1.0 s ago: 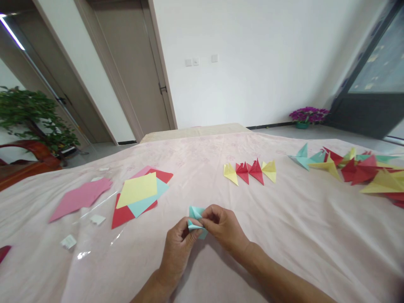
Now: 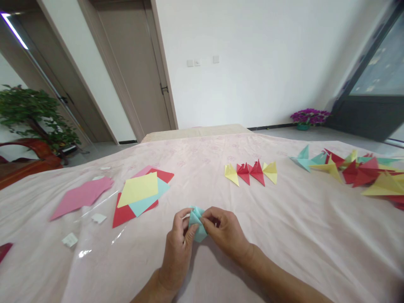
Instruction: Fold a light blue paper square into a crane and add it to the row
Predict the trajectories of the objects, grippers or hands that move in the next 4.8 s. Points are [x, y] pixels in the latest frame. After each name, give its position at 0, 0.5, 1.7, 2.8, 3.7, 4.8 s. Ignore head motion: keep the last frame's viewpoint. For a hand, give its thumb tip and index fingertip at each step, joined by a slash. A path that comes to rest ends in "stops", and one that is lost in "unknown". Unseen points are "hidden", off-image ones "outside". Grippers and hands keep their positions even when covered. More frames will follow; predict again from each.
light blue paper crane: [198, 225] [198, 224] [190, 226] [189, 223] [195, 227] [196, 216]
left hand: [196, 222]/[190, 210] [197, 221]/[194, 208] [187, 212]/[189, 212] [184, 213]/[184, 206] [192, 217]/[193, 208] [194, 217]/[196, 214]
right hand: [204, 220]/[203, 226] [203, 218]/[202, 224] [201, 229]/[200, 231] [200, 228]/[197, 220] [198, 220]/[197, 227] [200, 219]/[200, 213]

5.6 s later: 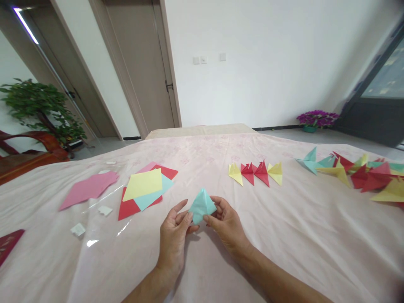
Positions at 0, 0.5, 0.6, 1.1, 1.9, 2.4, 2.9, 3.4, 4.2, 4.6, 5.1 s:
light blue paper crane: [202, 207] [204, 206] [204, 206] [201, 204] [202, 208] [203, 210] [204, 212] [200, 204] [204, 207] [205, 210] [202, 226]
left hand: [193, 211]/[185, 202] [196, 214]/[190, 212] [196, 215]/[190, 212] [196, 211]/[196, 209] [197, 209]/[199, 208] [198, 212]/[200, 210] [202, 215]/[204, 211] [197, 210]/[197, 205] [199, 213]/[200, 213] [201, 216]/[201, 218] [191, 207]/[197, 208]
right hand: [205, 217]/[206, 201] [206, 216]/[208, 202] [206, 215]/[208, 203] [207, 215]/[211, 199] [210, 220]/[211, 208] [214, 213]/[213, 220] [214, 209]/[214, 208] [213, 213]/[208, 211] [211, 215]/[208, 213] [211, 216]/[208, 217] [212, 216]/[207, 218]

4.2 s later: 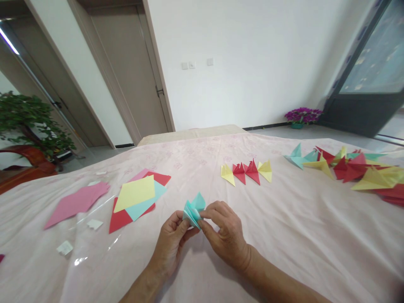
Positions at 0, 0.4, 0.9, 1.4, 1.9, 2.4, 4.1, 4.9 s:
light blue paper crane: [194, 211] [195, 214] [193, 231] [192, 243] [187, 248] [184, 249] [174, 246] [186, 248]
left hand: [190, 218]/[192, 217] [192, 220]/[192, 222] [181, 212]/[188, 213] [188, 216]/[188, 224] [187, 214]/[190, 221] [182, 211]/[186, 212] [190, 214]/[193, 216] [183, 211]/[184, 215]
right hand: [201, 218]/[198, 217] [201, 220]/[198, 221] [203, 219]/[198, 222] [201, 228]/[191, 228] [199, 238]/[190, 239] [195, 239]/[188, 236] [194, 233]/[185, 225] [197, 231]/[198, 235]

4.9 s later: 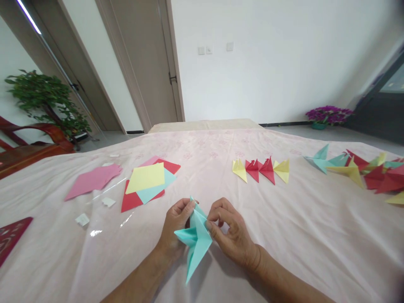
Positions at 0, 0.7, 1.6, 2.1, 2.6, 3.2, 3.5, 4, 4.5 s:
light blue paper crane: [197, 238] [200, 239] [202, 233] [201, 235] [210, 213] [208, 209] [206, 208] [202, 206] [201, 204]
left hand: [195, 202]/[195, 206] [197, 205]/[198, 210] [197, 205]/[202, 203] [200, 207]/[204, 206] [201, 218]/[200, 202] [205, 213]/[203, 213] [203, 209]/[202, 213] [200, 207]/[198, 212] [208, 212]/[201, 204]
right hand: [209, 223]/[210, 228] [205, 217]/[210, 220] [206, 213]/[210, 218] [204, 217]/[203, 218] [212, 204]/[217, 211] [213, 204]/[217, 203] [214, 210]/[217, 209] [213, 216]/[210, 213] [211, 219]/[215, 207]

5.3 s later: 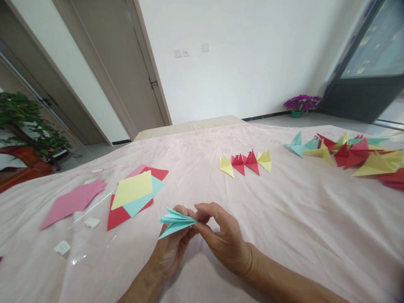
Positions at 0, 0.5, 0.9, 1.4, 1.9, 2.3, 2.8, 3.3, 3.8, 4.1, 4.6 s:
light blue paper crane: [177, 221] [189, 209] [191, 214] [194, 229] [196, 211] [193, 213] [193, 222] [194, 231] [188, 219] [182, 214] [185, 210]
left hand: [192, 222]/[188, 220] [187, 211]/[190, 208] [190, 215]/[194, 213] [192, 215]/[195, 217] [194, 217]/[194, 226] [185, 221]/[190, 219] [188, 223]/[191, 225] [196, 224]/[195, 234] [185, 215]/[189, 226] [178, 212]/[184, 213] [187, 216]/[187, 208]
right hand: [196, 223]/[195, 212] [197, 213]/[199, 201] [195, 210]/[196, 213] [192, 212]/[196, 216] [202, 200]/[205, 203] [202, 203]/[201, 210] [196, 212]/[196, 214] [196, 213]/[198, 219] [204, 200]/[195, 203] [188, 225]/[187, 216] [193, 228]/[187, 216]

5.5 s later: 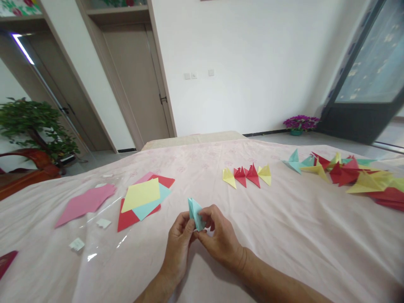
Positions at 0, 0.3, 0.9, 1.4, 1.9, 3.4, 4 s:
light blue paper crane: [196, 215] [196, 214] [196, 222] [198, 228] stops
left hand: [194, 219]/[198, 215] [195, 220]/[196, 219] [191, 225]/[192, 222] [190, 228]/[193, 227] stops
right hand: [203, 231]/[200, 218] [204, 224]/[200, 221] [206, 225]/[203, 210] [208, 225]/[205, 215] stops

